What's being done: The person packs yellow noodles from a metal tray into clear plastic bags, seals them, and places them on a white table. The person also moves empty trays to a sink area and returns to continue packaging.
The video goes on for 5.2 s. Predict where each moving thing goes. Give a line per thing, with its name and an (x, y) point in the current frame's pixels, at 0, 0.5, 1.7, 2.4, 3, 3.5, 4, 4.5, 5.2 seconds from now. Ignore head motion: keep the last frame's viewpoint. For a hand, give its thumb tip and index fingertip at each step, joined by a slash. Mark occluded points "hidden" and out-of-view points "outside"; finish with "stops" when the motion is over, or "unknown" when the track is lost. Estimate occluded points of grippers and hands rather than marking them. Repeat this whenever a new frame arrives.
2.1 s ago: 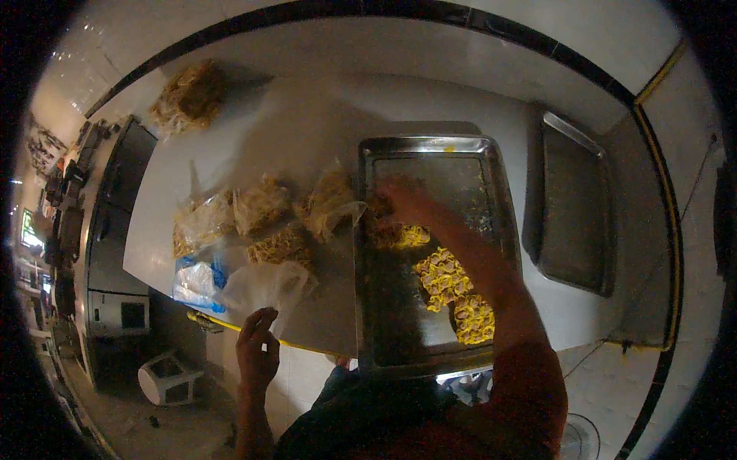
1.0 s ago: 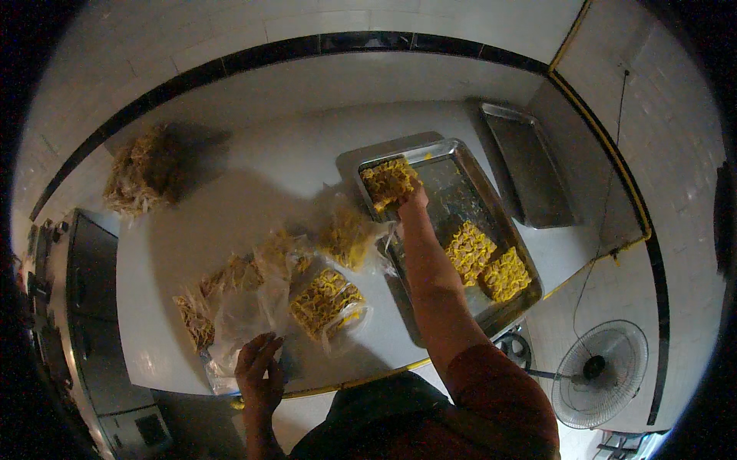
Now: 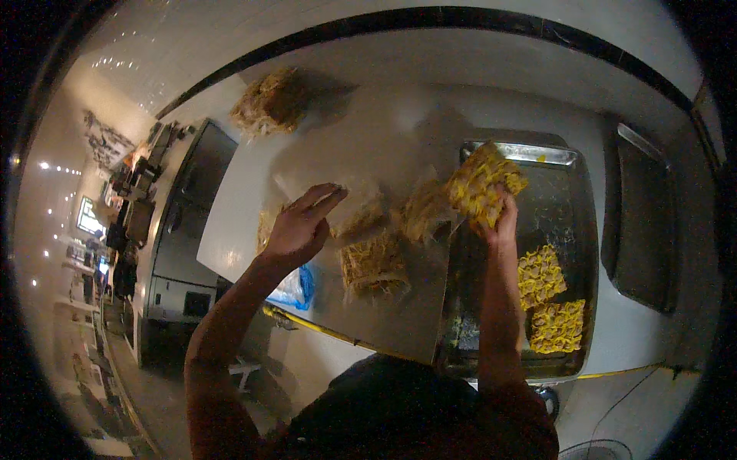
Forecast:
yellow noodle block: (484, 184) (411, 262) (296, 303) (219, 249) (212, 204) (209, 246) (239, 226) stops
clear plastic bag: (328, 184) (362, 230) (274, 294) (219, 239) (218, 203) (193, 242) (243, 227) stops
blue pack of plastic bags: (294, 286) (294, 286) (294, 286) (294, 286) (294, 286) (294, 286) (294, 286) (283, 288) (290, 302)
left hand: (321, 222)/(344, 193) (347, 290)/(358, 274) (261, 347)/(253, 334) (228, 267)/(223, 252) (197, 232)/(199, 222) (197, 249)/(217, 242) (233, 223)/(240, 213) (286, 293)/(289, 278) (317, 310)/(323, 297)
right hand: (499, 190)/(485, 178) (428, 260)/(412, 250) (301, 318)/(301, 297) (232, 248)/(237, 240) (210, 221)/(224, 206) (166, 238)/(176, 223) (250, 248)/(254, 244) (308, 295)/(318, 292) (335, 303)/(339, 302)

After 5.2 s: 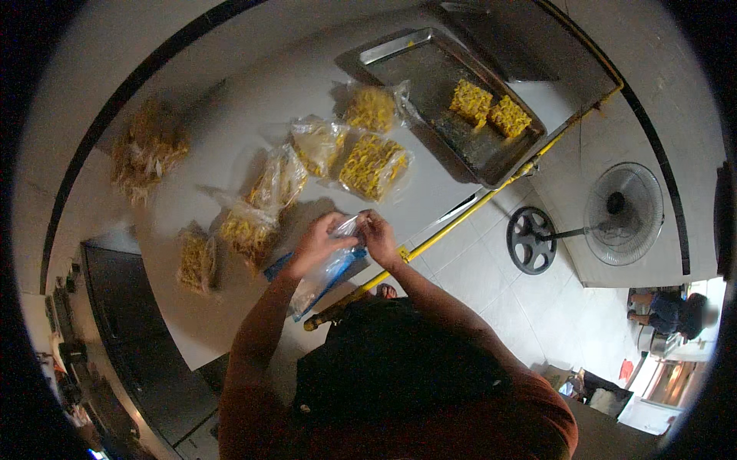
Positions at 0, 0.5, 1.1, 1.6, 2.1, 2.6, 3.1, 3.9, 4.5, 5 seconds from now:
blue pack of plastic bags: (320, 269) (315, 276) (316, 279) (314, 280) (316, 277) (310, 281) (319, 278) (322, 282) (320, 274) (322, 243)
clear plastic bag: (348, 230) (346, 231) (359, 238) (375, 235) (453, 235) (467, 240) (473, 256) (380, 289) (372, 289) (416, 253)
left hand: (354, 239)/(345, 225) (347, 243)/(345, 231) (352, 257)/(339, 254) (348, 248)/(342, 241) (350, 275)/(352, 263) (349, 271)/(346, 264) (361, 264)/(349, 257) (347, 271)/(347, 250) (342, 242)/(332, 230) (428, 232)/(426, 235)
right hand: (359, 222)/(358, 221) (361, 220)/(360, 218) (389, 205)/(384, 210) (409, 208)/(403, 214) (511, 217)/(504, 219) (531, 224)/(520, 225) (511, 226)/(507, 224) (363, 253)/(363, 243) (366, 250)/(369, 240) (455, 222)/(448, 224)

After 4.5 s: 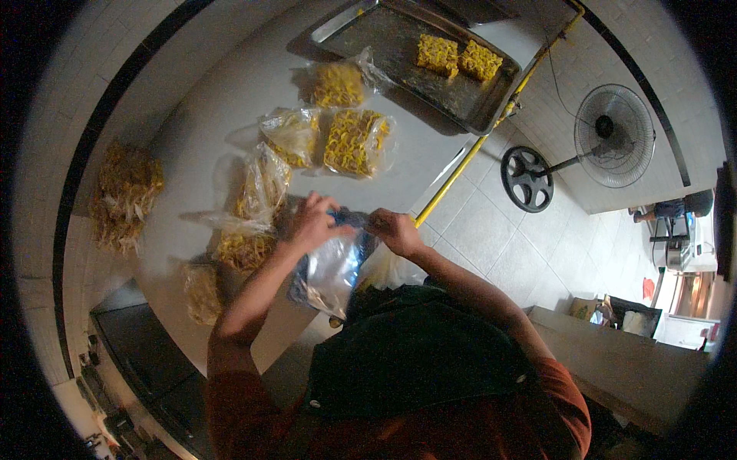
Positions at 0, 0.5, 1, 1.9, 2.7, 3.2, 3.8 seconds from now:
blue pack of plastic bags: (332, 267) (327, 235) stops
clear plastic bag: (389, 267) (427, 218) (528, 190) (542, 116) (530, 116) (531, 104) (531, 116)
left hand: (345, 227)/(331, 218) (433, 193)/(431, 197) (541, 164)/(536, 168) (527, 97)/(526, 98) (527, 110)/(525, 105) (558, 120)/(557, 114) (522, 119)/(516, 117)
right hand: (372, 229)/(372, 218) (458, 176)/(451, 181) (552, 171)/(544, 178) (556, 119)/(554, 117) (533, 129)/(533, 124) (548, 124)/(544, 117) (533, 104)/(527, 106)

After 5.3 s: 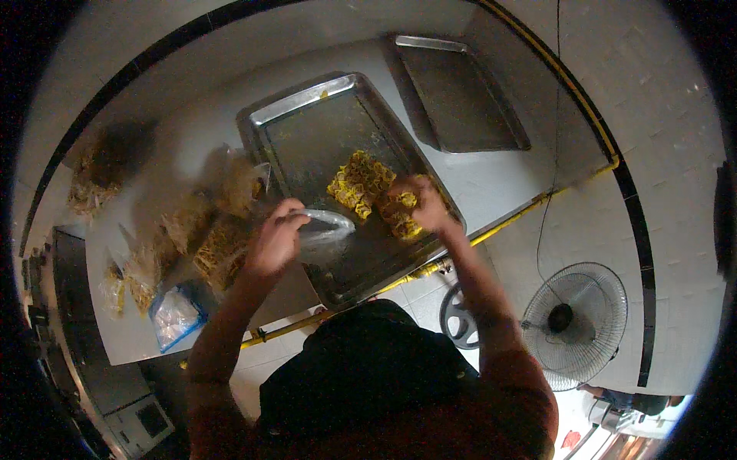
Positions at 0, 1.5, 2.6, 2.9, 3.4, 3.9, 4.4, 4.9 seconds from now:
clear plastic bag: (322, 233) (362, 261) (324, 265) (294, 288) (283, 202) (298, 203) stops
yellow noodle block: (404, 212) (412, 198) (417, 182) (337, 118) stops
left hand: (300, 234)/(309, 222) (402, 236)/(395, 232) (319, 268)/(307, 251) (307, 297)/(294, 274) (344, 225)/(326, 185) (366, 229)/(333, 186) (362, 225)/(330, 186) (362, 221)/(325, 184)
right hand: (396, 211)/(393, 200) (438, 194)/(418, 189) (426, 193)/(421, 180) (344, 122)/(349, 122) (358, 224)/(382, 175) (385, 195)/(402, 170) (372, 173)/(373, 168) (392, 159)/(366, 162)

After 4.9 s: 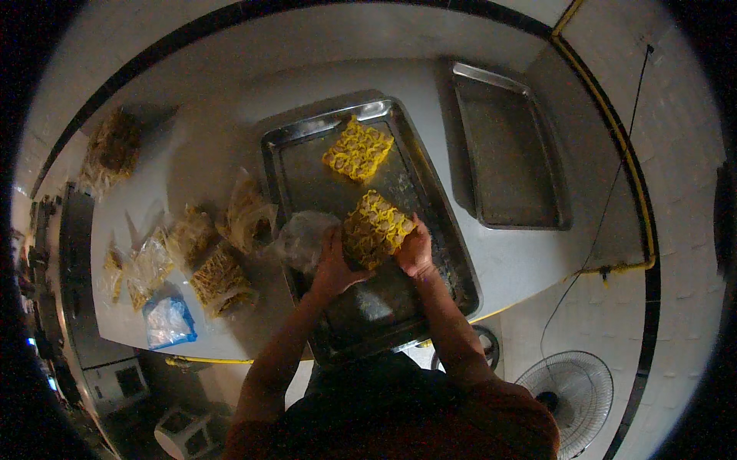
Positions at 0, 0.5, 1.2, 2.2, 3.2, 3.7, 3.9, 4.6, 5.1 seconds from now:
clear plastic bag: (305, 240) (302, 239) (270, 226) (310, 234) (275, 271) (316, 243) (347, 244) (358, 241) (356, 230)
yellow noodle block: (377, 229) (377, 227) (375, 241) (355, 260) (338, 277) (339, 267) (362, 253) (369, 235) (368, 241)
left hand: (371, 275)/(338, 226) (370, 271)/(336, 226) (293, 218)/(302, 195) (304, 295)/(292, 268) (332, 245)/(319, 229) (375, 255)/(371, 242) (350, 279)/(343, 263) (349, 315)/(349, 309) (408, 233)/(402, 224)
right hand: (418, 213)/(388, 209) (419, 225)/(382, 211) (425, 239)/(380, 222) (403, 254)/(355, 243) (374, 262)/(333, 260) (386, 263)/(348, 252) (409, 256)/(367, 237) (424, 263)/(378, 234) (422, 262)/(388, 231)

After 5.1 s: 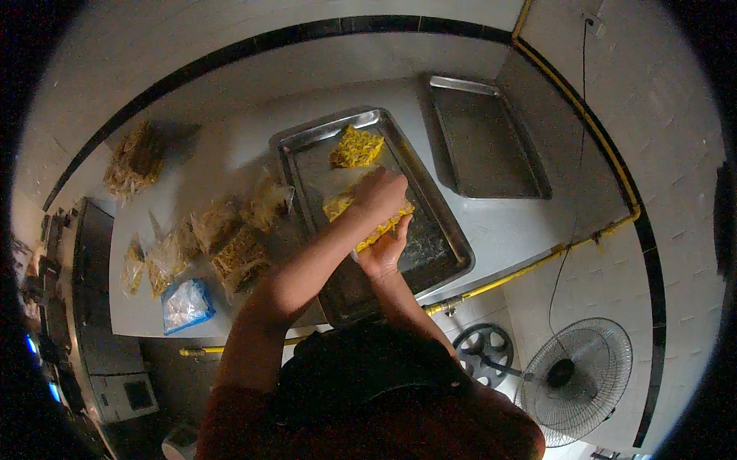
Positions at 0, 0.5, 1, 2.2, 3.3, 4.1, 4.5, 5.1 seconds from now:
clear plastic bag: (357, 198) (362, 198) (352, 188) (189, 308) (155, 308) stops
yellow noodle block: (368, 214) (363, 205) (355, 193) (189, 305) (153, 303) stops
left hand: (398, 197)/(393, 192) (415, 213)/(411, 204) (336, 244)/(326, 231) (230, 363)/(222, 358) (160, 349)/(158, 346) (160, 350)/(157, 343) (155, 352)/(152, 347) (150, 346)/(147, 337)
right hand: (411, 217)/(382, 197) (398, 228)/(382, 212) (397, 200)/(366, 180) (221, 330)/(218, 333) (163, 322)/(167, 316) (158, 322)/(164, 322) (160, 335)/(163, 327) (161, 336)/(160, 327)

